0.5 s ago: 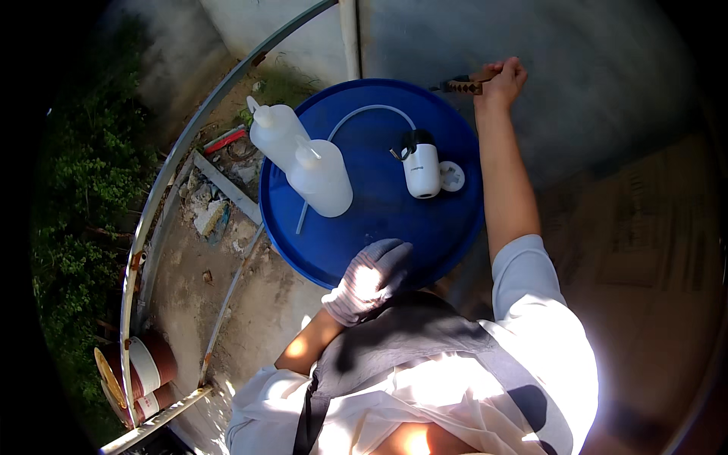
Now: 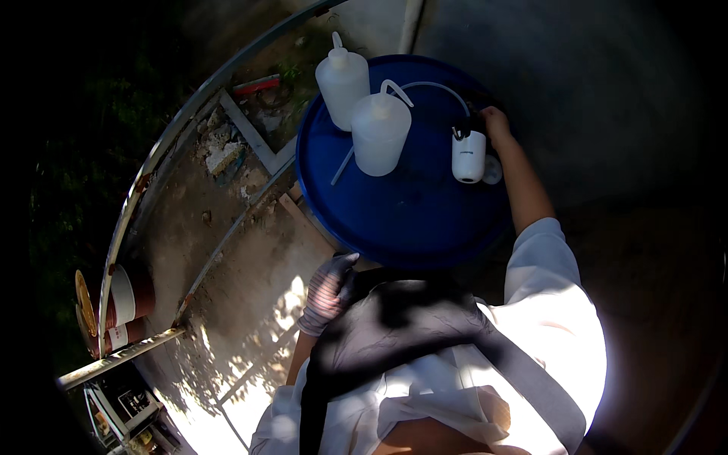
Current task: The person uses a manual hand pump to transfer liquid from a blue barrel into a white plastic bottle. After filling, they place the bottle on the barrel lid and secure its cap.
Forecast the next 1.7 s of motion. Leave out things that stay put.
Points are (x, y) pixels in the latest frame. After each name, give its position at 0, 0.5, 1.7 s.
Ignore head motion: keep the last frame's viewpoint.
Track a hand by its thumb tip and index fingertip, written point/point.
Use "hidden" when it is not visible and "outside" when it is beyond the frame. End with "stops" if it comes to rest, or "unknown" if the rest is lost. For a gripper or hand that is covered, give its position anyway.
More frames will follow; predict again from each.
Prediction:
white plastic squeeze bottle with spout: (344, 88) (344, 88) (265, 118)
white plastic squeeze bottle with spout: (380, 134) (380, 134) (343, 156)
left hand: (348, 274)/(355, 256) (317, 203)/(311, 176) (243, 64)/(247, 65)
right hand: (482, 109)/(478, 113) (450, 144)/(465, 118) (365, 94)/(360, 93)

